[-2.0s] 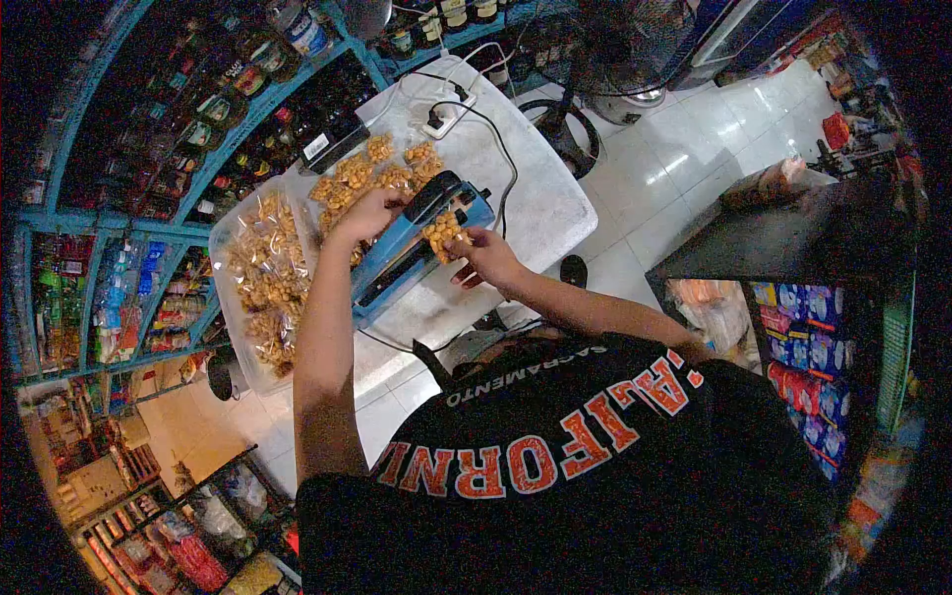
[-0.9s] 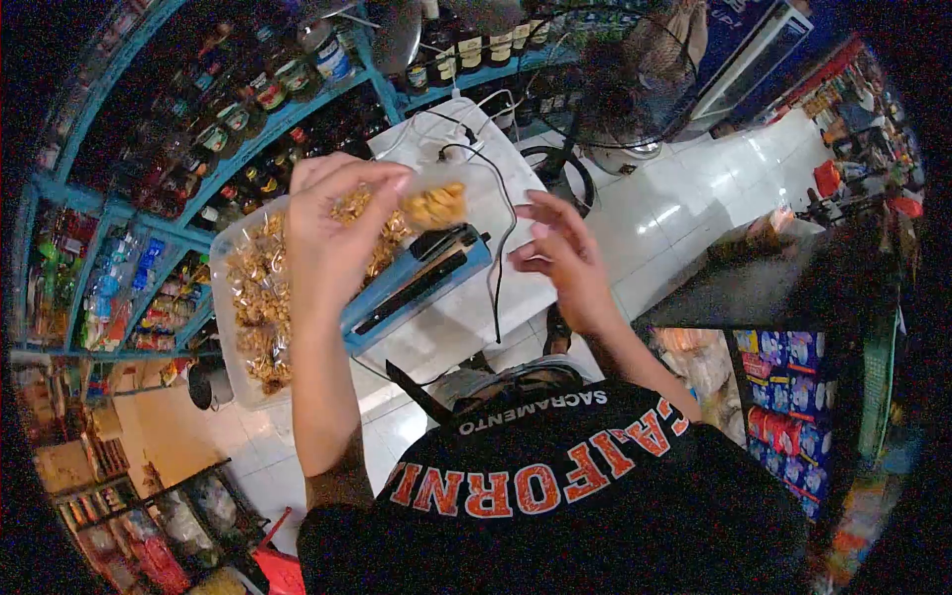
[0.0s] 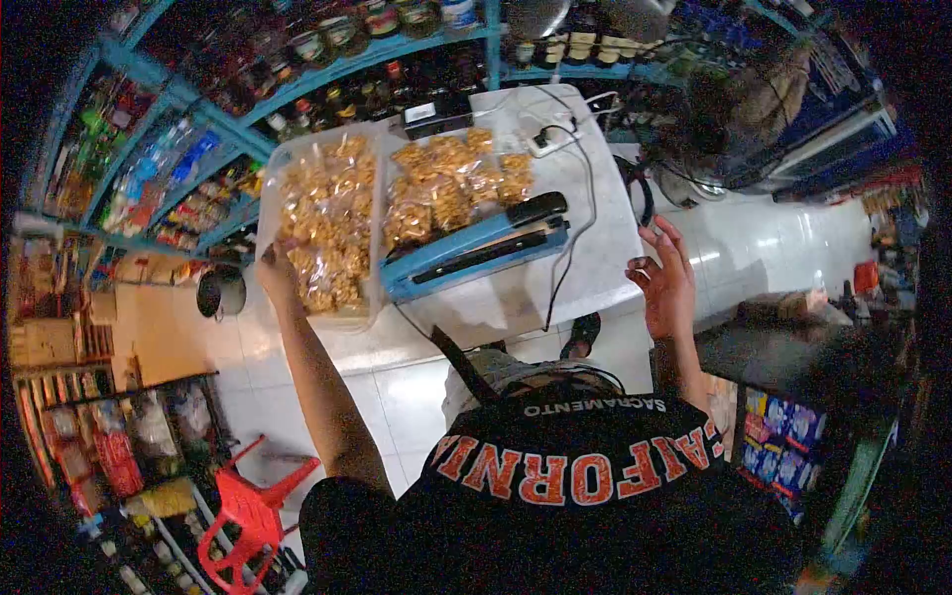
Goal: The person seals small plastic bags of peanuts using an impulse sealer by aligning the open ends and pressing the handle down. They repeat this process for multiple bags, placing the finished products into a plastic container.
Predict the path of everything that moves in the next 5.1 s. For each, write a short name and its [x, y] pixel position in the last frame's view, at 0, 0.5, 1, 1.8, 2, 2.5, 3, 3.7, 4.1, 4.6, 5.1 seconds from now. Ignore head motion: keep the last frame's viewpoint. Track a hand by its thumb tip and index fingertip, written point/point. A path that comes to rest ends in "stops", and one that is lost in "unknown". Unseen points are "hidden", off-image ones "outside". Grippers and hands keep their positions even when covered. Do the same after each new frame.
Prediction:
small clear bag of peanuts: hidden hidden hidden hidden hidden [298, 312] [292, 313] [538, 287] [585, 288] [585, 284] [572, 272]
left hand: [288, 234]/[287, 233] [295, 294]/[285, 285] [290, 234]/[273, 235] [340, 147]/[329, 139] [288, 206]/[274, 198] [292, 312]/[284, 313] [272, 317]/[271, 313] [502, 272]/[512, 257] [582, 273]/[570, 238] [566, 279]/[560, 267] [557, 267]/[554, 254]
right hand: [665, 238]/[656, 220] [600, 237]/[596, 218] [594, 238]/[590, 223] [626, 253]/[623, 241] [608, 243]/[604, 234] [568, 227]/[565, 217] [629, 236]/[635, 223] [535, 319]/[546, 270] [592, 282]/[586, 273] [607, 250]/[595, 241] [593, 258]/[579, 240]

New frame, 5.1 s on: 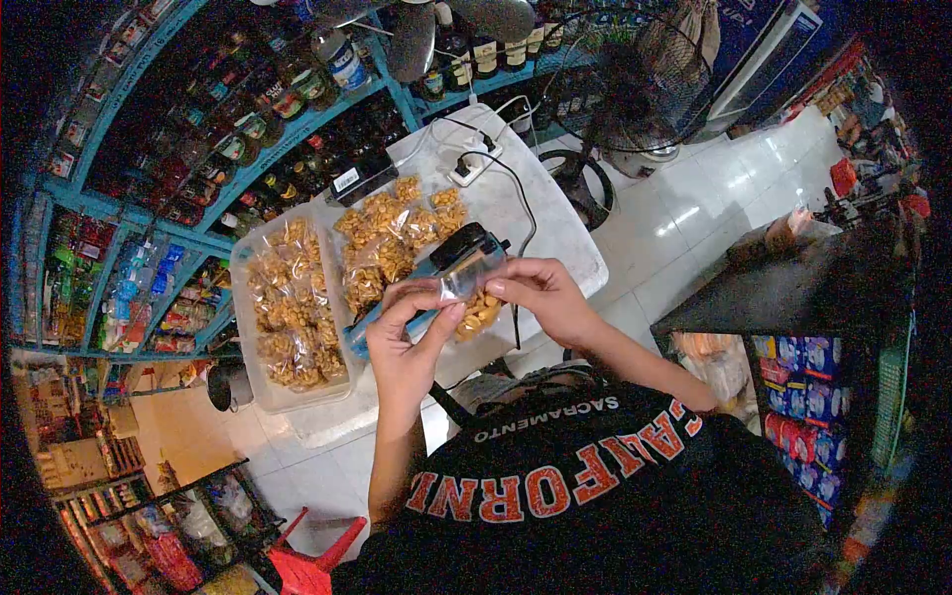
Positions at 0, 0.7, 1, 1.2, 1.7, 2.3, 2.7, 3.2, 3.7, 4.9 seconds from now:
small clear bag of peanuts: [474, 309] [476, 306] [479, 302] [480, 310] [472, 316] [470, 302] [474, 301] [473, 279] [480, 292] [506, 321]
left hand: [458, 310]/[451, 299] [348, 287]/[354, 283] [458, 313]/[450, 299] [462, 310]/[454, 302] [490, 333]/[470, 310] [459, 316]/[448, 300] [478, 313]/[463, 285] [441, 285]/[433, 263] [459, 284]/[454, 276] [349, 250]/[335, 229]
right hand: [491, 289]/[477, 276] [488, 277]/[477, 277] [490, 278]/[479, 276] [491, 285]/[482, 283] [483, 300]/[473, 287] [480, 288]/[471, 273] [481, 293]/[470, 270] [489, 292]/[480, 256] [491, 273]/[479, 264] [509, 300]/[508, 299]

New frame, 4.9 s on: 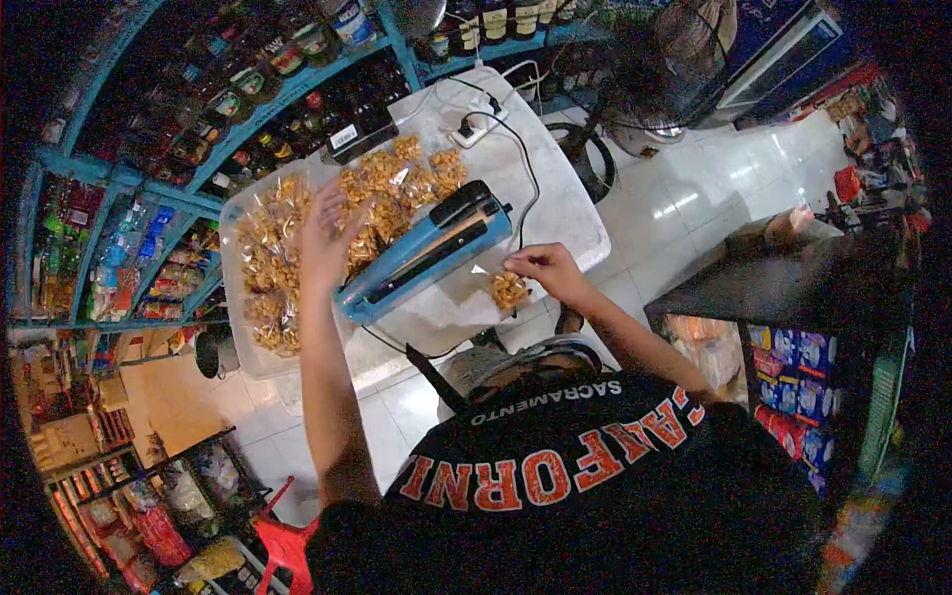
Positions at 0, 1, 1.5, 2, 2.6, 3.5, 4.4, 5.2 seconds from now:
small clear bag of peanuts: [506, 289] [469, 249] stops
blue impulse sealer with black handle: [424, 256] [424, 256] [424, 256] [424, 256] [432, 243] [433, 235] [419, 242] [421, 239]
left hand: [343, 205]/[330, 182] [426, 221]/[437, 209] [423, 224]/[428, 214] [425, 222]/[426, 209] [424, 227]/[427, 218] [444, 197]/[442, 187] [463, 188]/[449, 195] [458, 185]/[449, 189]
right hand: [510, 266]/[508, 265] [479, 233]/[484, 228] [485, 226]/[498, 225] [457, 136]/[473, 115] [459, 179]/[462, 173] stops

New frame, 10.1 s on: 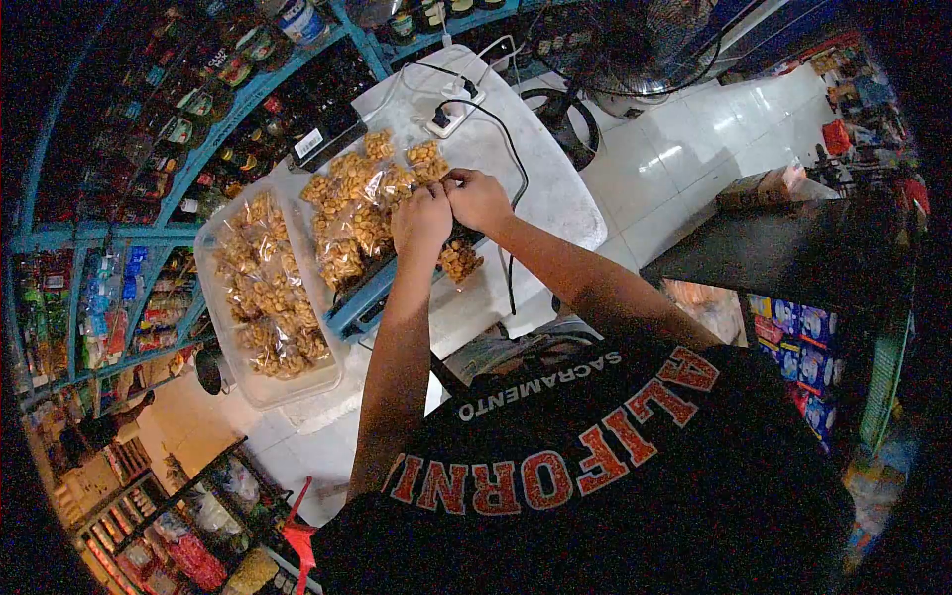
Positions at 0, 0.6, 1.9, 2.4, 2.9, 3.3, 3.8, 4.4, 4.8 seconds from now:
right hand: [445, 184]/[449, 176] [445, 185]/[449, 177] [462, 173]/[458, 169] [490, 271]/[488, 271] [484, 267]/[487, 274] [512, 213]/[527, 188] [431, 175]/[450, 173] [434, 178]/[449, 184] [434, 178]/[447, 180]

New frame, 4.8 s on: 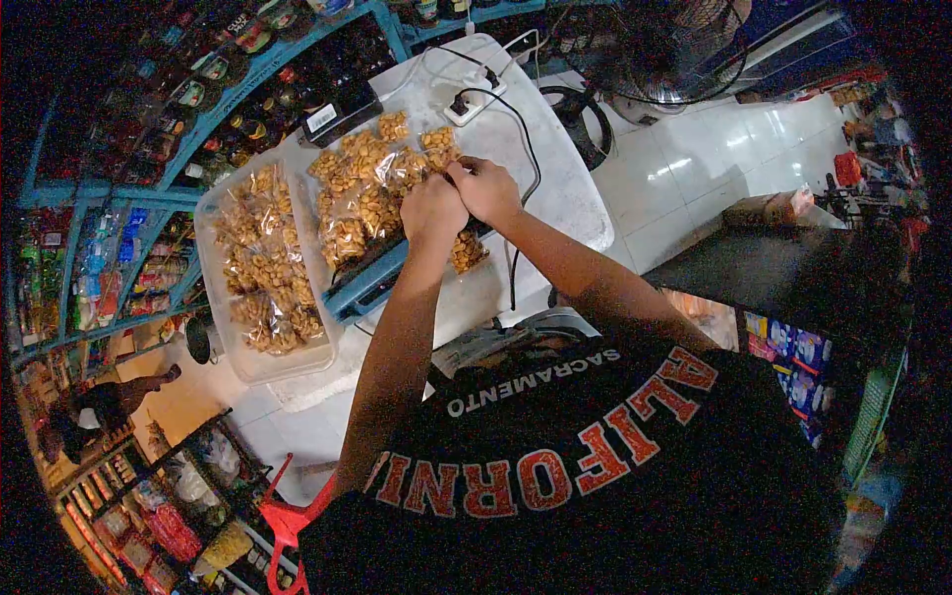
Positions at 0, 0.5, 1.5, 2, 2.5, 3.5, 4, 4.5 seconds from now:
small clear bag of peanuts: [467, 251] [467, 251] [466, 257] [460, 247] [460, 243] [473, 232] [589, 208] [551, 250]
blue impulse sealer with black handle: [409, 254] [412, 252] [413, 254] [425, 243] stops
left hand: [452, 191]/[441, 191] [454, 171]/[441, 181] [491, 223]/[475, 191] [466, 202]/[458, 181] [406, 227]/[415, 213] [416, 187]/[418, 180] [505, 193]/[503, 180] [521, 214]/[513, 205]
right hand: [448, 165]/[460, 168] [515, 234]/[523, 224] [482, 260]/[478, 269] [488, 255]/[478, 261] [489, 253]/[477, 259] [495, 245]/[483, 252] [611, 246]/[602, 228] [598, 270]/[587, 246]

